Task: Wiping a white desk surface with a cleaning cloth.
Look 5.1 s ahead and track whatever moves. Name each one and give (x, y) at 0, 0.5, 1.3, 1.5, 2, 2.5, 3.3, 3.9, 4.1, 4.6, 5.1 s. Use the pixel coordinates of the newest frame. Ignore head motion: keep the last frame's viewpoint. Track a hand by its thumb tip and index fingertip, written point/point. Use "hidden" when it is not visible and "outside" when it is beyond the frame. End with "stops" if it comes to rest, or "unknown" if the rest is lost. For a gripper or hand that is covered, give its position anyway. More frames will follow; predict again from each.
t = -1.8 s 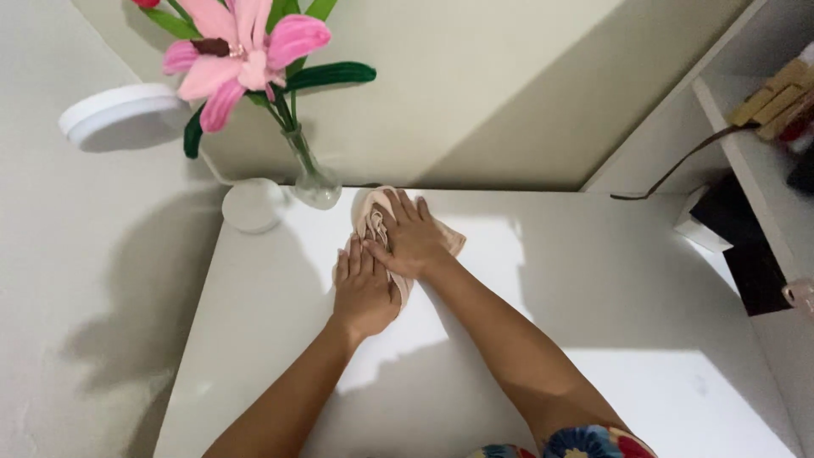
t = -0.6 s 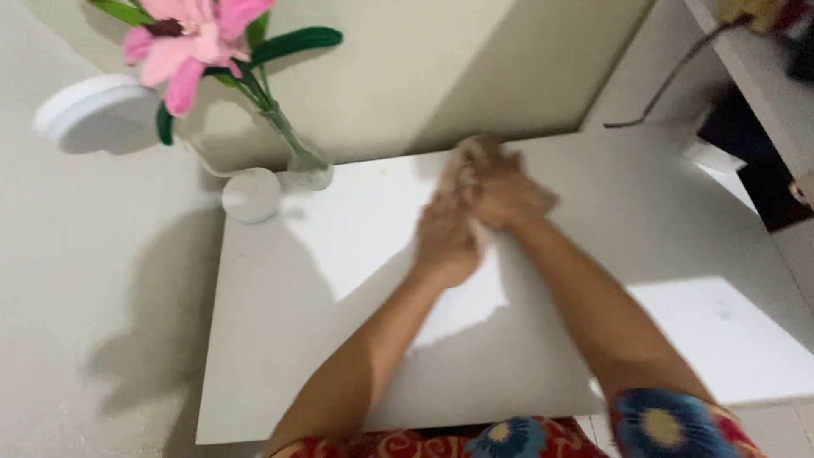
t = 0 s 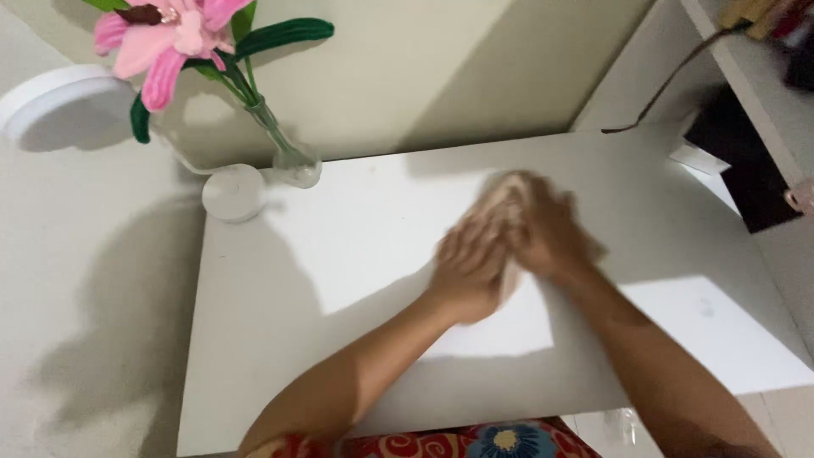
beige cleaning cloth: (519, 232) (624, 244) (739, 283) (732, 224) (695, 283) (476, 245) (359, 245) (377, 266) (360, 203) (387, 180) (393, 217)
left hand: (503, 272)/(506, 232) (622, 267)/(630, 239) (715, 309)/(725, 271) (727, 253)/(736, 218) (672, 314)/(669, 308) (456, 277)/(447, 233) (370, 271)/(342, 230) (375, 285)/(355, 242) (351, 221)/(330, 188) (393, 199)/(369, 163) (389, 225)/(371, 197)
right hand: (512, 221)/(515, 182) (614, 241)/(622, 223) (730, 295)/(741, 260) (714, 238)/(726, 236) (669, 296)/(686, 250) (468, 251)/(463, 209) (351, 251)/(336, 212) (381, 270)/(369, 233) (360, 202)/(360, 168) (384, 182)/(387, 157) (389, 218)/(396, 191)

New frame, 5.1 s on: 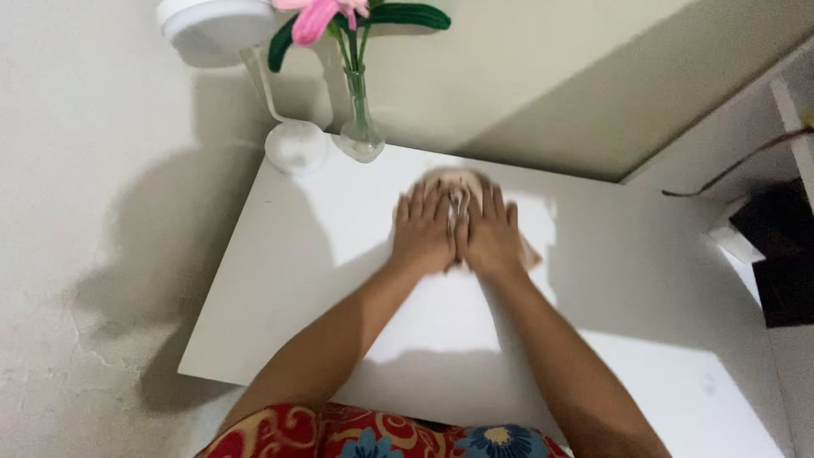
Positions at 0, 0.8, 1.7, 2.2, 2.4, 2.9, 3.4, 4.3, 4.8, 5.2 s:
beige cleaning cloth: (460, 216) (443, 270) (427, 243) (518, 290) (529, 214) (518, 196) (478, 199) (323, 222) (384, 216) (518, 204)
left hand: (455, 223)/(443, 190) (436, 277)/(431, 240) (424, 256)/(406, 218) (503, 303)/(509, 263) (519, 225)/(513, 186) (512, 203)/(500, 174) (468, 220)/(460, 181) (308, 238)/(274, 207) (385, 229)/(371, 186) (505, 219)/(500, 181)
right hand: (458, 217)/(469, 192) (438, 273)/(446, 241) (422, 252)/(425, 219) (518, 284)/(529, 252) (524, 211)/(537, 185) (516, 190)/(531, 165) (465, 193)/(489, 166) (323, 252)/(325, 203) (378, 224)/(384, 196) (502, 200)/(533, 174)

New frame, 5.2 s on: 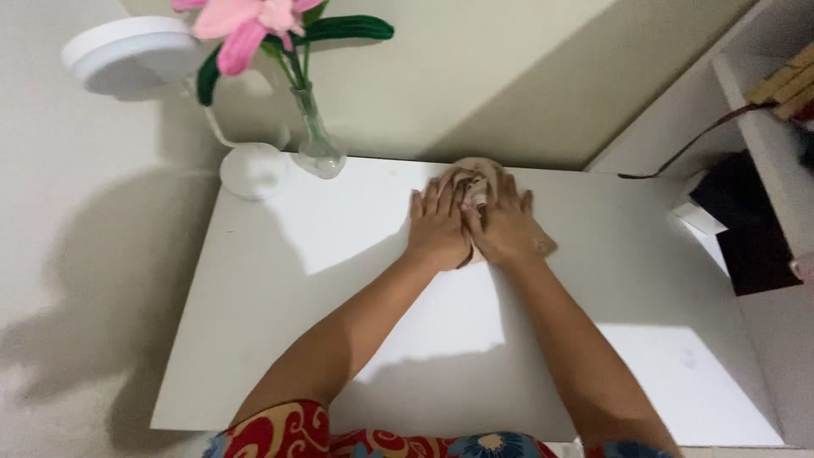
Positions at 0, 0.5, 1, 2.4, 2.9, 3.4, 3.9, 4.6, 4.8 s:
beige cleaning cloth: (478, 209) (542, 209) (582, 224) (405, 222) (406, 233) (487, 298) (420, 330) (402, 222) (391, 283)
left hand: (467, 225)/(459, 189) (535, 231)/(534, 189) (581, 254)/(572, 206) (409, 260)/(391, 223) (414, 276)/(392, 235) (482, 350)/(480, 298) (412, 382)/(427, 347) (394, 256)/(393, 216) (394, 316)/(380, 271)
right hand: (462, 207)/(489, 178) (534, 211)/(548, 183) (574, 207)/(588, 188) (396, 217)/(398, 183) (396, 227)/(397, 189) (477, 294)/(478, 252) (403, 356)/(391, 300) (385, 224)/(402, 179) (382, 291)/(378, 250)

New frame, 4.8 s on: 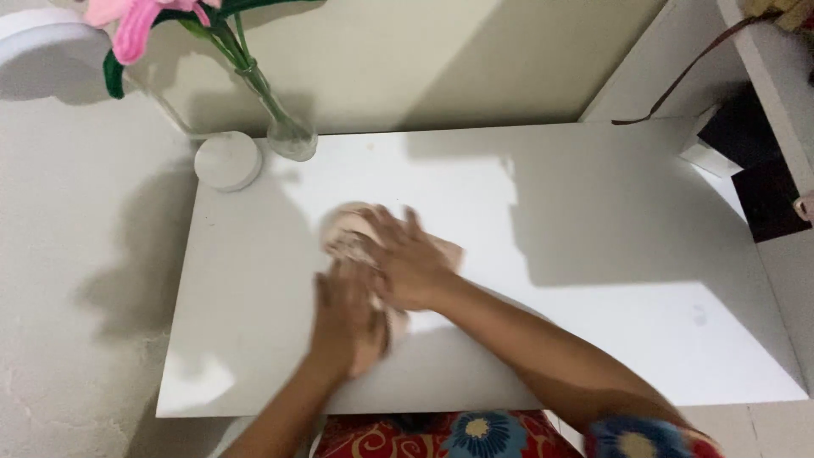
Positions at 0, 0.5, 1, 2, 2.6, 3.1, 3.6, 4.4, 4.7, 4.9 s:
beige cleaning cloth: (374, 267) (373, 233) (375, 215) (276, 285) (423, 213) (506, 259) (573, 281) (683, 203) (738, 263) (682, 309)
left hand: (381, 301)/(362, 256) (389, 273)/(362, 228) (386, 264)/(369, 216) (289, 312)/(262, 278) (435, 237)/(412, 191) (503, 302)/(493, 243) (563, 311)/(559, 261) (679, 232)/(678, 184) (719, 275)/(731, 230) (660, 333)/(682, 287)
right hand: (365, 276)/(358, 235) (363, 231)/(355, 194) (371, 212)/(359, 180) (275, 289)/(265, 255) (413, 228)/(419, 180) (490, 263)/(492, 223) (567, 263)/(582, 221) (675, 198)/(692, 164) (724, 274)/(739, 266) (660, 322)/(697, 289)

